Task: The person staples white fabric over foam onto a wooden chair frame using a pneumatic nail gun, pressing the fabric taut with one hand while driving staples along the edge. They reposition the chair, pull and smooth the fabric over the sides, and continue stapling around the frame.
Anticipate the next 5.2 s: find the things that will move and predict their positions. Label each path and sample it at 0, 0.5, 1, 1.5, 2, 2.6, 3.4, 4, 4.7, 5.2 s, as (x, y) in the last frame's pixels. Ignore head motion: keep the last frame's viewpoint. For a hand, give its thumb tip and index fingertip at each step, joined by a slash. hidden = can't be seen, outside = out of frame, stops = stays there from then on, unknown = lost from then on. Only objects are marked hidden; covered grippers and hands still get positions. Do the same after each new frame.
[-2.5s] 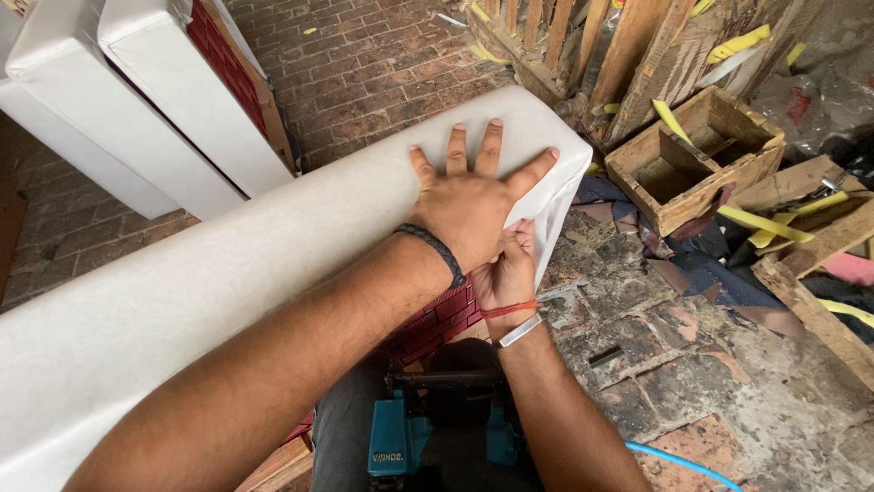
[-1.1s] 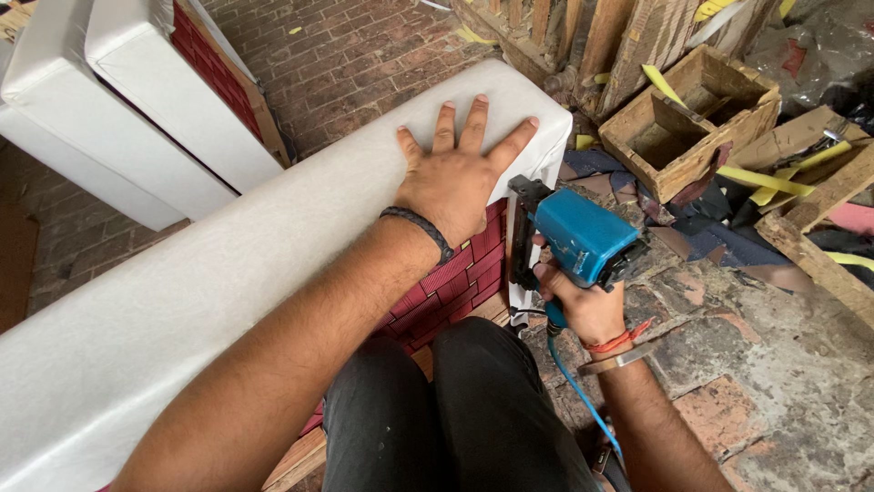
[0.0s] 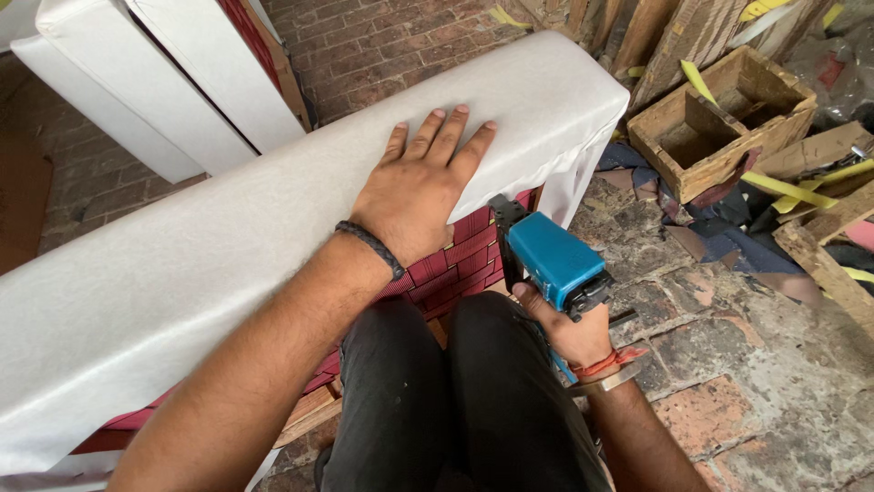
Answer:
chair frame with white fabric and red webbing: (328, 260) (328, 244) (286, 281) (294, 269) (294, 237) (347, 149) (437, 165) (437, 169) (414, 162) (384, 182)
blue pneumatic nail gun: (546, 267) (464, 352) (445, 362) (428, 340) stops
left hand: (442, 221)/(487, 124) (403, 255)/(385, 178) (395, 254)/(382, 193) (314, 283)/(302, 220) (137, 274)/(139, 225) (215, 148)/(212, 115) (310, 280)/(304, 245) (325, 286)/(311, 274) (187, 160)/(199, 163) (342, 183)/(345, 126)
right hand: (516, 290)/(531, 272) (464, 399)/(447, 337) (445, 389)/(431, 351) (439, 205)/(393, 150) (421, 146)/(374, 115) (460, 58)/(423, 17) (511, 152)/(516, 66) (376, 217)/(344, 269) (359, 225)/(368, 238) (381, 264)/(363, 222)

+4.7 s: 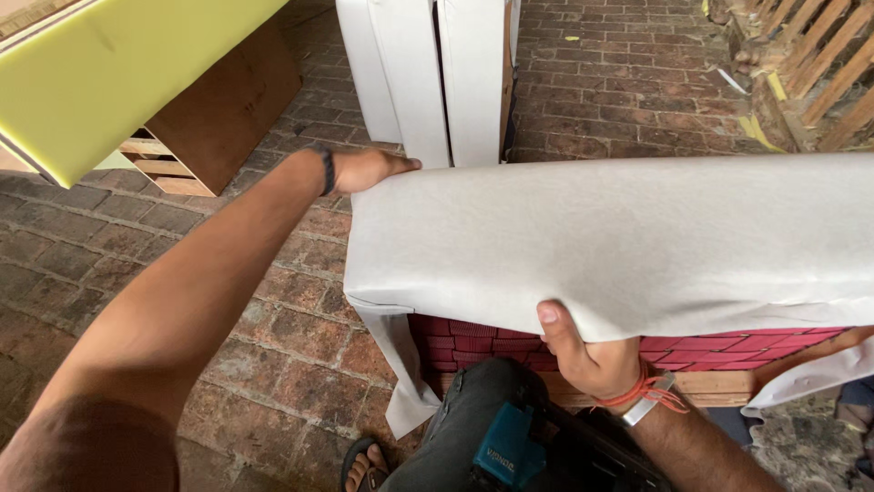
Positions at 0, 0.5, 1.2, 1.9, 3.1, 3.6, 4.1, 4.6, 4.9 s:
chair frame with white fabric and red webbing: (642, 273) (601, 278) (632, 290) (646, 287) (624, 291) (611, 291) (623, 293) (667, 312) (685, 302)
blue pneumatic nail gun: (546, 451) (546, 451) (546, 451) (546, 449) (509, 366) (484, 359) (546, 409) (544, 491) (537, 482)
left hand: (430, 159)/(430, 160) (557, 256)/(591, 203) (513, 320)/(575, 228) (516, 260)/(565, 211) (429, 307)/(466, 216) (412, 304)/(446, 217) (420, 316)/(443, 228) (418, 334)/(440, 239) (466, 350)/(499, 231)
right hand: (550, 306)/(547, 319) (546, 353)/(552, 302) (534, 297)/(524, 317) outside/(551, 421) (492, 386)/(509, 342) (462, 388)/(480, 337) (539, 447)/(545, 380) outside/(541, 461) (712, 365)/(715, 335)

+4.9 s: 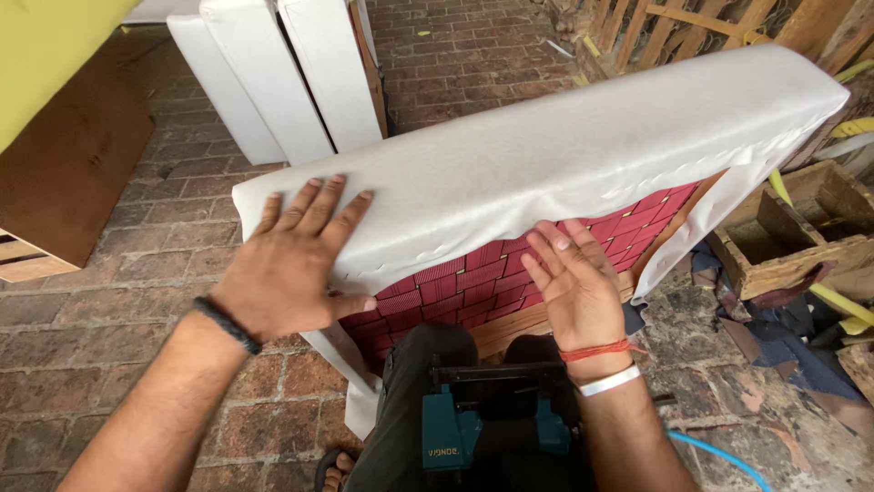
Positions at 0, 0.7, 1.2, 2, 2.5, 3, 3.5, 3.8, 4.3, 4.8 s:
blue pneumatic nail gun: (485, 421) (485, 421) (485, 421) (485, 421) (485, 421) (485, 421) (485, 421) (485, 421) (485, 421) (481, 399)
left hand: (375, 301)/(373, 190) (460, 263)/(499, 170) (486, 234)/(491, 194) (459, 221)/(464, 188) (510, 116)/(503, 136) (538, 172)/(564, 127) (539, 112)/(558, 98) (525, 207)/(549, 161) (495, 243)/(554, 165) (500, 248)/(565, 169)
right hand: (560, 249)/(560, 229) (550, 217)/(537, 222) (505, 232)/(489, 237) (517, 238)/(514, 228) (521, 255)/(510, 238) (520, 259)/(511, 240) (510, 246)/(501, 238) (509, 251)/(506, 245) (458, 350)/(483, 337) (513, 427)/(494, 375)

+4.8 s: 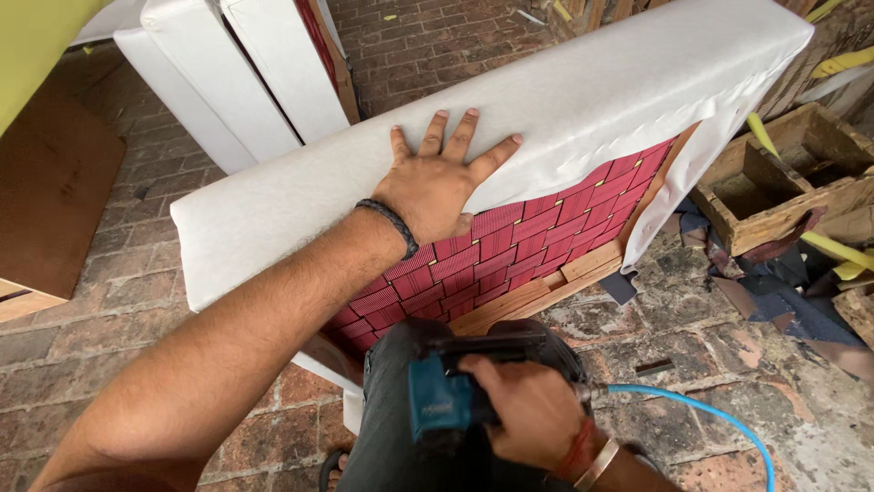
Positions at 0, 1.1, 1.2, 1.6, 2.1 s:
chair frame with white fabric and red webbing: (485, 191) (490, 187) (489, 190) (477, 192) (447, 223)
blue pneumatic nail gun: (464, 390) (534, 268) (533, 272) (493, 294) (472, 323)
left hand: (464, 233)/(520, 140) (445, 228)/(523, 142) (429, 238)/(506, 149) (388, 269)/(436, 162) (385, 258)/(412, 174)
right hand: (498, 415)/(473, 364) (512, 296)/(524, 283) (507, 299)/(520, 288) (487, 307)/(491, 274) (502, 352)/(490, 295)

